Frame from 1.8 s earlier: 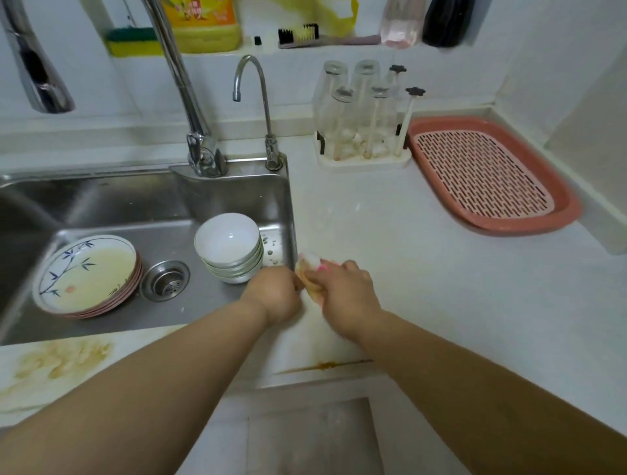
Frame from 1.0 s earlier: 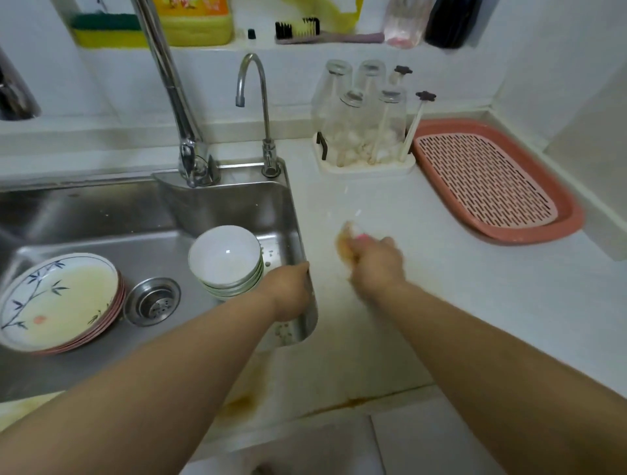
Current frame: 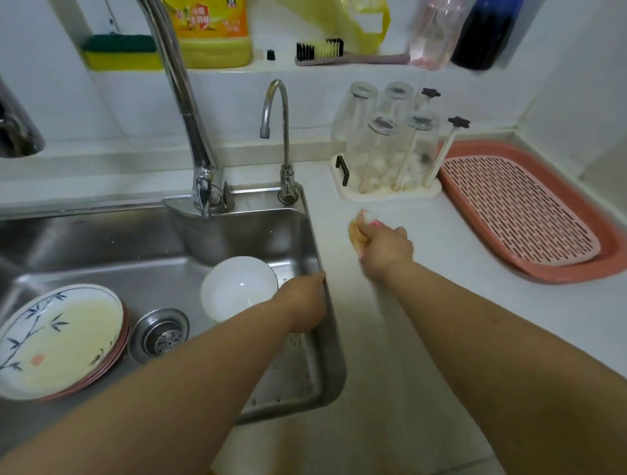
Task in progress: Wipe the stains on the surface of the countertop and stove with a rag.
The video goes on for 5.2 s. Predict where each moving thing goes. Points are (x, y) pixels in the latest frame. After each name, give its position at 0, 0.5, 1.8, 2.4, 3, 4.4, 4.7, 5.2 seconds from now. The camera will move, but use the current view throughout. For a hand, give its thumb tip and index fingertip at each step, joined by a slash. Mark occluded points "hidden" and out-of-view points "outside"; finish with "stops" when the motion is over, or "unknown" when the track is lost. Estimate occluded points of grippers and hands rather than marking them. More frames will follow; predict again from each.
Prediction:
white rag with pink trim: (362, 231) (338, 217) (375, 312) (375, 347) (467, 386) outside outside (419, 474)
left hand: (315, 294)/(322, 270) (314, 289)/(321, 265) (328, 393)/(333, 382) (324, 397)/(337, 375) (325, 423)/(336, 396) outside/(245, 467) outside/(299, 467) outside/(324, 461)
right hand: (355, 234)/(358, 227) (337, 227)/(335, 213) (385, 326)/(374, 313) (387, 356)/(375, 348) (476, 412)/(465, 393) outside/(312, 454) outside outside/(410, 464)

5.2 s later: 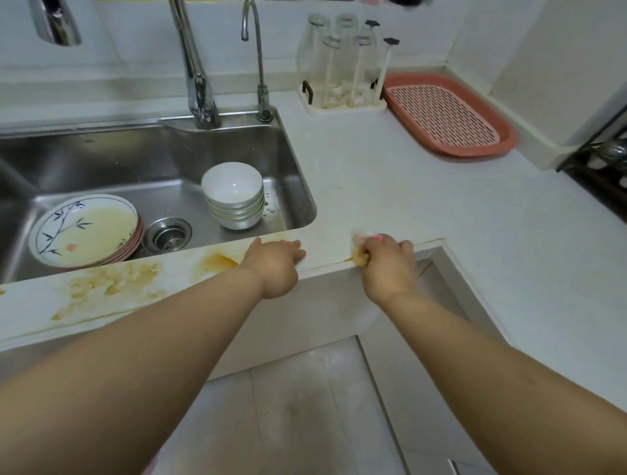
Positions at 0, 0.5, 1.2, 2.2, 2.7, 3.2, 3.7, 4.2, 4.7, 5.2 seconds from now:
white rag with pink trim: (363, 249) (358, 251) (367, 274) (377, 296) (361, 292) (370, 292) (428, 229) (372, 249) (385, 246) (384, 246)
left hand: (284, 265)/(303, 253) (285, 270)/(305, 246) (351, 254)/(361, 248) (409, 322)/(376, 281) (370, 228)/(387, 256) (350, 239)/(344, 260) (305, 259)/(307, 251) (292, 280)/(308, 269) (290, 281)/(307, 262) (293, 278)/(305, 264)
right hand: (372, 257)/(359, 248) (368, 257)/(354, 244) (391, 260)/(388, 246) (408, 231)/(403, 222) (372, 264)/(375, 244) (387, 276)/(367, 248) (422, 221)/(420, 215) (374, 257)/(364, 250) (396, 262)/(381, 245) (399, 253)/(387, 246)

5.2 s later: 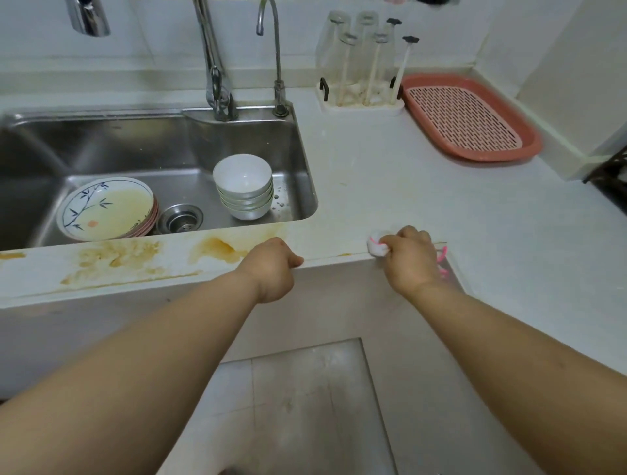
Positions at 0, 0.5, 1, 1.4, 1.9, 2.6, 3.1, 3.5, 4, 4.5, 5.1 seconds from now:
white rag with pink trim: (381, 245) (369, 248) (357, 249) (381, 246) (371, 246) (379, 238) (378, 204) (362, 179) (347, 182) (346, 186) (357, 208)
left hand: (283, 267)/(299, 255) (285, 271)/(301, 254) (284, 270)/(300, 254) (285, 272)/(300, 255) (284, 273)/(301, 254) (287, 271)/(300, 255) (283, 227)/(298, 213) (291, 217)/(310, 215) (300, 215)/(309, 218) stops
right hand: (395, 253)/(385, 245) (378, 258)/(366, 247) (365, 258)/(352, 250) (398, 264)/(384, 257) (379, 259)/(368, 250) (372, 251)/(367, 236) (376, 211)/(373, 192) (359, 196)/(356, 175) (346, 199)/(344, 176) (349, 202)/(345, 185) (361, 226)/(352, 202)

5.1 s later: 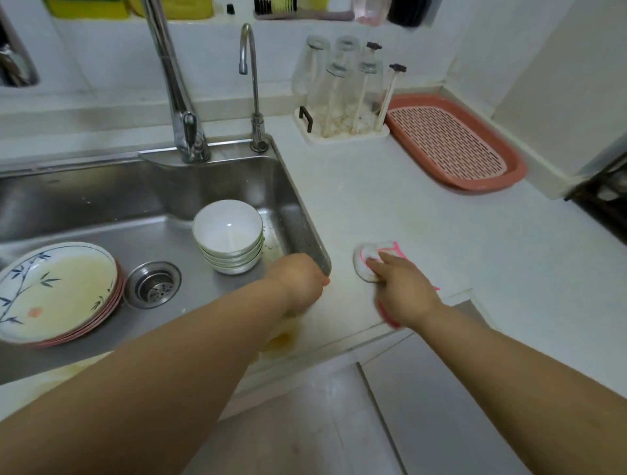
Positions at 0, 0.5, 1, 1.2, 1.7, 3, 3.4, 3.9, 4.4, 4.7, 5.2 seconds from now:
white rag with pink trim: (375, 262) (387, 291) (291, 333) (325, 306) (298, 312) (263, 375) (196, 337) (178, 337) (159, 338) (124, 391) (92, 409)
left hand: (316, 279)/(322, 277) (256, 330)/(272, 299) (138, 452)/(163, 406) (132, 452)/(166, 392) (120, 441)/(152, 400) (120, 434)/(148, 404) (114, 442)/(149, 399) outside/(39, 421) outside outside outside
right hand: (384, 284)/(367, 254) (391, 328)/(374, 281) (302, 384)/(278, 326) (309, 338)/(313, 298) (286, 347)/(288, 309) (265, 393)/(254, 402) (188, 366)/(190, 338) (165, 376)/(168, 328) (131, 369)/(151, 323) (126, 424)/(118, 380) (98, 446)/(89, 396)

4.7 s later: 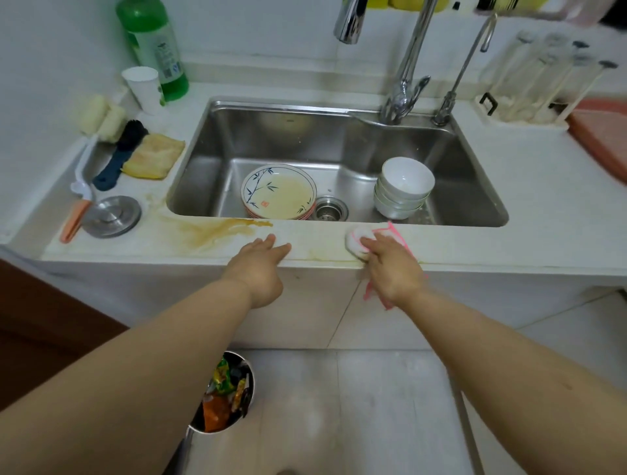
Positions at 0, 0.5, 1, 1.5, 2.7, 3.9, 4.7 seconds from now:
white rag with pink trim: (370, 242) (351, 246) (362, 250) (406, 249) (395, 225) (250, 227) (188, 236)
left hand: (268, 273)/(288, 235) (283, 263)/(280, 234) (281, 261)/(280, 234) (282, 262)/(281, 235) (274, 263)/(281, 237) (132, 251)/(152, 227) (135, 258)/(152, 228)
right hand: (372, 261)/(362, 237) (354, 267)/(347, 240) (361, 276)/(353, 263) (404, 271)/(393, 251) (374, 256)/(385, 217) (252, 263)/(247, 222) (182, 259)/(187, 242)

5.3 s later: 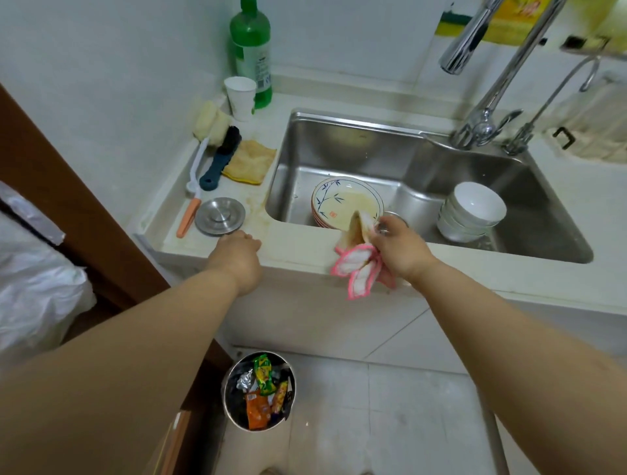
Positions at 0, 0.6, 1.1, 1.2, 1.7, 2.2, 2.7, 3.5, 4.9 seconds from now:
white rag with pink trim: (361, 258) (277, 252) (408, 254) (333, 250) (276, 255) (253, 216) (262, 205) (253, 257) (233, 246)
left hand: (252, 261)/(258, 234) (255, 268)/(260, 236) (256, 267)/(257, 232) (257, 268)/(258, 232) (226, 243)/(225, 225) (220, 222)/(214, 225) (210, 233)/(216, 220) (179, 256)/(182, 246) (188, 261)/(192, 250)
right hand: (366, 236)/(368, 229) (285, 257)/(283, 239) (398, 271)/(420, 246) (340, 267)/(346, 240) (290, 269)/(279, 240) (268, 211)/(254, 199) (267, 218)/(253, 190) (256, 256)/(231, 248) (240, 256)/(228, 228)

